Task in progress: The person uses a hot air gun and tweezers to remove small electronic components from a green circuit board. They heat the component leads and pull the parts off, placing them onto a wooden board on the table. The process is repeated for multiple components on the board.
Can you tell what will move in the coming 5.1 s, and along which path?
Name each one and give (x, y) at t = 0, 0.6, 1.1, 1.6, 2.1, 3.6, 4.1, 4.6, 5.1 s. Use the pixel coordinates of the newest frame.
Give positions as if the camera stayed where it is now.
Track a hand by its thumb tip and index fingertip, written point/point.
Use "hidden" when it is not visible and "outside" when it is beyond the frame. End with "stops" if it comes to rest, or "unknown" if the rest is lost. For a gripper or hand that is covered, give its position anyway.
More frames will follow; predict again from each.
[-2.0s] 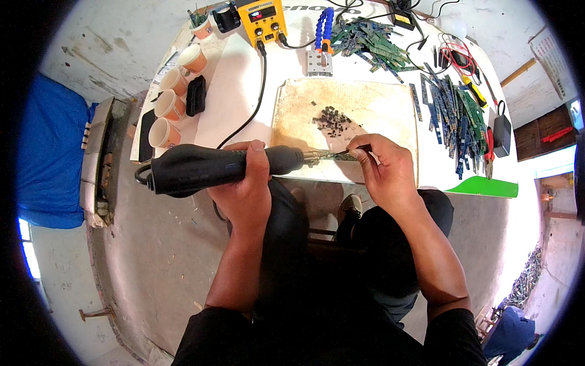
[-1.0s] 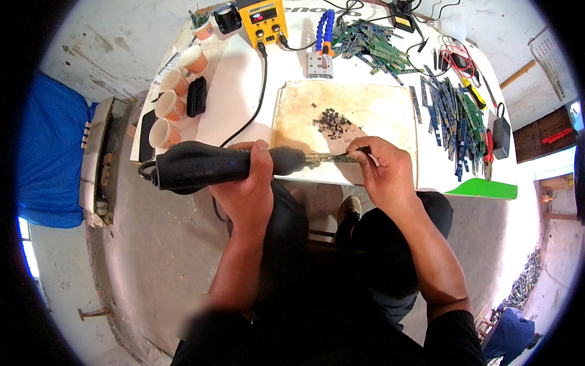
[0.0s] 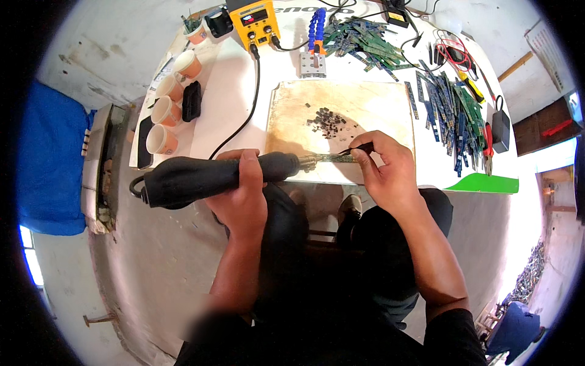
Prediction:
black hot air gun: (224, 176) (234, 176) (242, 142) (299, 99) (317, 98) (285, 95) (277, 99) (270, 102) (221, 117)
black tweezers: (353, 150) (354, 151) (358, 150) (358, 152) (364, 149) (356, 149) (349, 151) (353, 146) (360, 137)
left hand: (246, 151)/(248, 152) (257, 154)/(257, 153) (291, 123)/(287, 123) (336, 121)/(329, 127) (349, 124)/(336, 123) (324, 116)/(318, 123) (316, 119)/(311, 127) (316, 118)/(308, 124) (274, 110)/(268, 112)
right hand: (357, 154)/(357, 147) (358, 157)/(359, 149) (362, 156)/(362, 146) (360, 156)/(361, 150) (361, 154)/(361, 147) (358, 153)/(358, 146) (352, 155)/(350, 148) (354, 149)/(354, 142) (362, 141)/(362, 134)

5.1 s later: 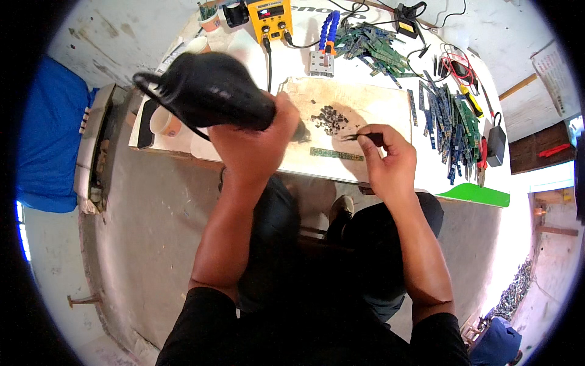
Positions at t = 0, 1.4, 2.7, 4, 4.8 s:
black hot air gun: (233, 101) (230, 137) (222, 134) stops
black tweezers: (361, 136) (365, 155) (361, 136) (353, 114) (347, 117)
green circuit board strip: (336, 155) (338, 155) (333, 136) stops
left hand: (285, 100)/(279, 101) (255, 123)/(257, 125) (235, 114)/(241, 119) stops
right hand: (363, 140)/(363, 133) (367, 158)/(367, 152) (363, 138)/(363, 133) (357, 120)/(352, 114) (353, 121)/(347, 115)

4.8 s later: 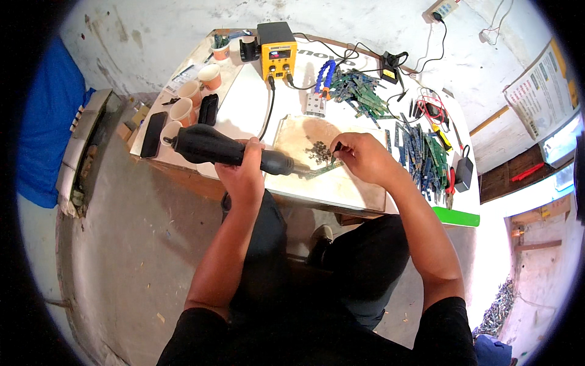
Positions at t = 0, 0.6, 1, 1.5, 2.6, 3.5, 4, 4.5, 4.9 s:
black hot air gun: (238, 154) (237, 153) (238, 153) (237, 155) (236, 152) (232, 156) (220, 152) (236, 160) (232, 159)
black tweezers: (335, 151) (343, 160) (348, 168) (334, 164) (396, 98) (460, 155) (434, 153) (434, 140) hidden
left hand: (251, 140)/(254, 144) (251, 139)/(253, 144) (249, 138)/(254, 144) (250, 138)/(251, 142) (246, 136)/(250, 142) (236, 139)/(240, 146) (235, 138)/(235, 140) (251, 147)/(256, 149) (244, 144)/(248, 147)
right hand: (340, 154)/(335, 149) (346, 162)/(343, 157) (350, 171)/(349, 165) (339, 165)/(337, 164) (400, 98)/(400, 98) (463, 151)/(462, 148) (433, 155)/(435, 155) (429, 145)/(431, 145) (341, 185)/(343, 183)

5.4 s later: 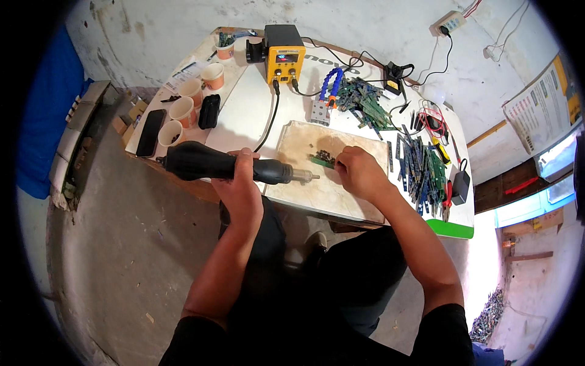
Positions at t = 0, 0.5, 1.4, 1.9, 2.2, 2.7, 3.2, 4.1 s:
black hot air gun: (233, 167) (227, 168) (238, 176) (243, 178) (241, 177) stops
black tweezers: hidden hidden (357, 187) (356, 188) (351, 189) (349, 190) (354, 181) (340, 176)
green circuit board strip: (324, 163) (326, 184) stops
left hand: (242, 152)/(247, 156) (238, 151)/(243, 154) (262, 163)/(261, 166) (261, 163)/(257, 162) (261, 162)/(258, 162) (261, 160)/(260, 163) (257, 160)/(256, 162) (264, 160)/(261, 162)
right hand: (339, 169)/(342, 170) (344, 197)/(343, 194) (362, 183)/(357, 185) (360, 184)/(357, 185) (351, 191)/(348, 188) (349, 193)/(345, 190) (357, 184)/(352, 179) (337, 181)/(339, 173)

